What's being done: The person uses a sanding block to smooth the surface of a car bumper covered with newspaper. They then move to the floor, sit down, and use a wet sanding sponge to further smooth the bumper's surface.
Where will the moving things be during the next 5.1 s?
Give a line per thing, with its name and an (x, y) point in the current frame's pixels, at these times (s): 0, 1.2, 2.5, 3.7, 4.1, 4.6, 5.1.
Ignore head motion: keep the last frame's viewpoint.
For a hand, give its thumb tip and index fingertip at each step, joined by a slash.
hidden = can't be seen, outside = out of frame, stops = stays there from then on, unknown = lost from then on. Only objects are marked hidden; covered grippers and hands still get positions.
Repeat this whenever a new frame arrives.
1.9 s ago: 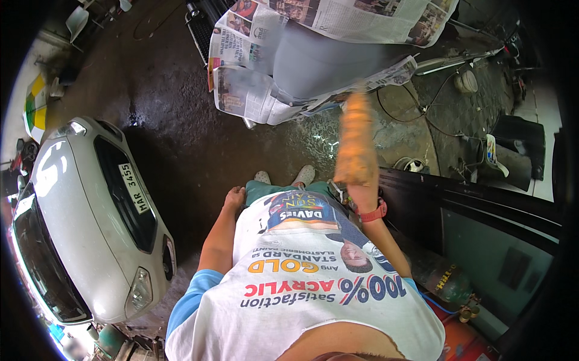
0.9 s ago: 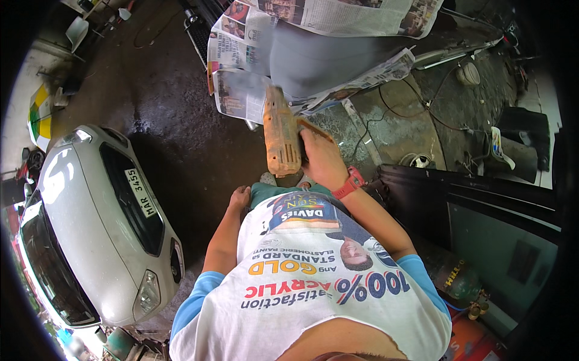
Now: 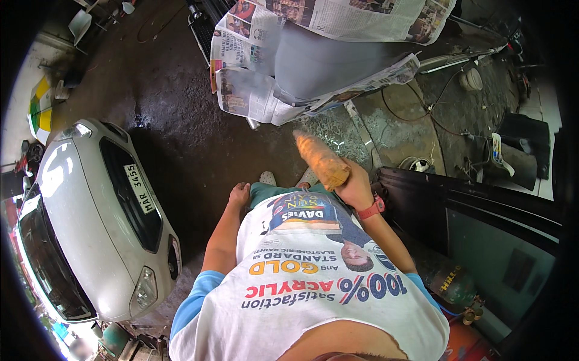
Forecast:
orange heat gun: (321, 161) (350, 139) (277, 148) (316, 143) (344, 139) (328, 155) (370, 129)
right hand: (330, 178)/(338, 162) (339, 163)/(348, 150) (292, 164)/(294, 143) (320, 178)/(331, 155) (342, 165)/(356, 145) (335, 174)/(339, 159) (353, 160)/(361, 145)

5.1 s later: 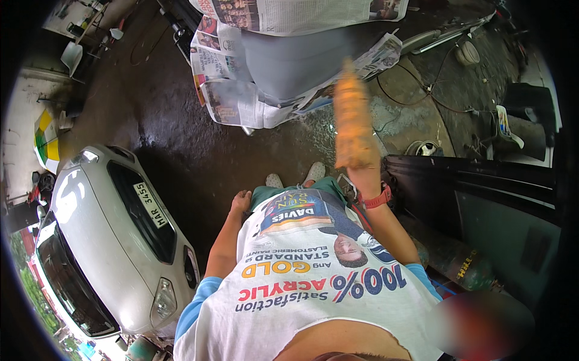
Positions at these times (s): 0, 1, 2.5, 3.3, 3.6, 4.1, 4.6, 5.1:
orange heat gun: (353, 119) (271, 133) (299, 159) (304, 125) (388, 104) (340, 134) (323, 144) (315, 137)
right hand: (339, 154)/(346, 137) (288, 158)/(291, 133) (316, 178)/(317, 157) (314, 162)/(314, 138) (357, 141)/(365, 124) (342, 160)/(345, 142) (330, 161)/(335, 143) (316, 168)/(324, 144)

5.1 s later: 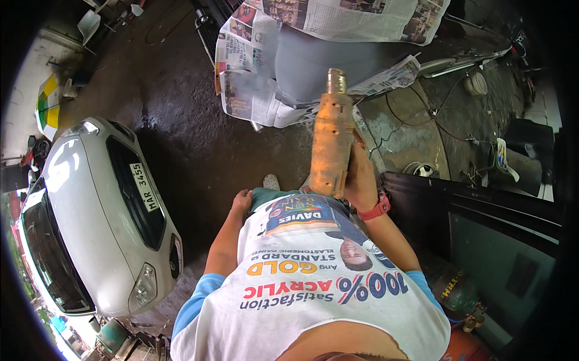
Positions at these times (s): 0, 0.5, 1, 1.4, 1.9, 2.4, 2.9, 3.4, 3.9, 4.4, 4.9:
orange heat gun: (332, 140) (285, 135) (269, 140) (292, 131) (309, 151) (329, 152) (380, 146) (389, 133) (410, 122) (408, 124) (412, 136)
right hand: (328, 171)/(341, 148) (302, 158)/(305, 141) (286, 157)/(288, 143) (304, 164)/(307, 134) (322, 176)/(327, 155) (335, 178)/(338, 158) (371, 173)/(378, 163) (383, 162)/(388, 150) (397, 154)/(404, 140) (394, 153)/(397, 144) (402, 149)/(407, 143)

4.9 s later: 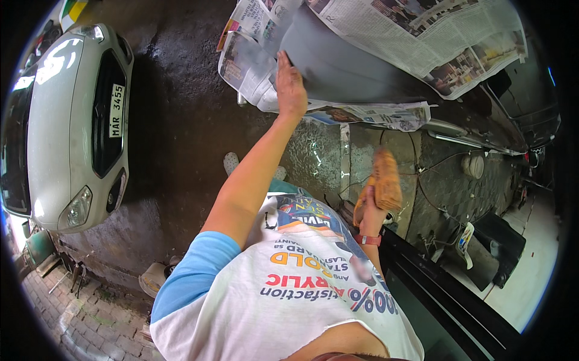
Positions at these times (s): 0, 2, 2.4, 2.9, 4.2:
orange heat gun: (386, 180) (271, 141) (261, 102) (279, 146) (426, 196)
left hand: (295, 67)/(281, 52) (202, 182)/(197, 183) (207, 151)/(205, 149) (192, 152)/(189, 150) (279, 133)/(271, 128)
right hand: (370, 188)/(377, 185) (286, 175)/(295, 148) (268, 150)/(281, 123) (274, 165)/(292, 154) (412, 205)/(418, 196)

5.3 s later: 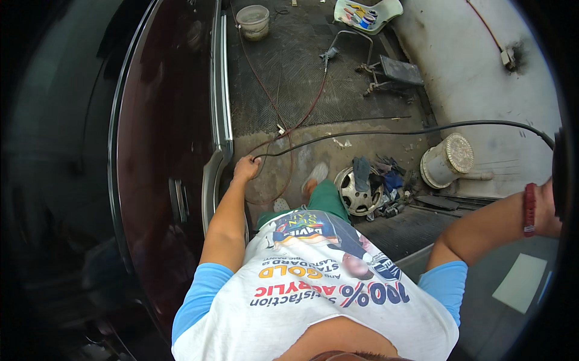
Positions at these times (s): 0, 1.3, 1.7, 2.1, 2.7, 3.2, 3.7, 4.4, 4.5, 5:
orange heat gun: hidden hidden outside outside (353, 22) (348, 6) (346, 6) (346, 6) (346, 6) hidden
white plastic bucket: (253, 22) (253, 22) (253, 22) (253, 22) (253, 22) (253, 22) (253, 22) (254, 22) (253, 19) outside
left hand: (259, 158)/(253, 158) outside outside outside (266, 4)/(257, 10) outside (253, 19)/(255, 27) (252, 25)/(251, 27) (251, 22)/(250, 24) outside

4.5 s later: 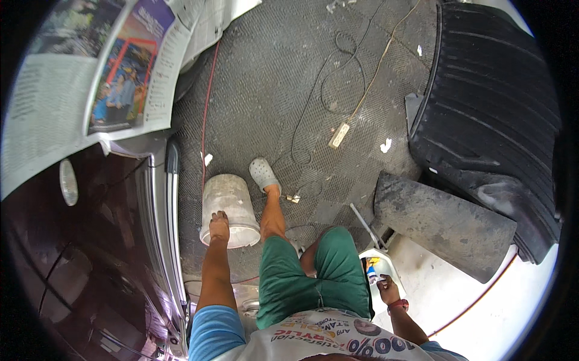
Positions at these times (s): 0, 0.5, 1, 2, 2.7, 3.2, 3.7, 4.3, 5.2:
white plastic bucket: (229, 211) (248, 156) outside (449, 6) outside hidden hidden hidden hidden
left hand: (222, 221)/(221, 214) (233, 166)/(227, 155) (359, 11)/(330, 14) unknown
right hand: (378, 283)/(381, 276) (410, 225)/(412, 217) (401, 45)/(381, 66) (454, 14)/(451, 21) outside unknown

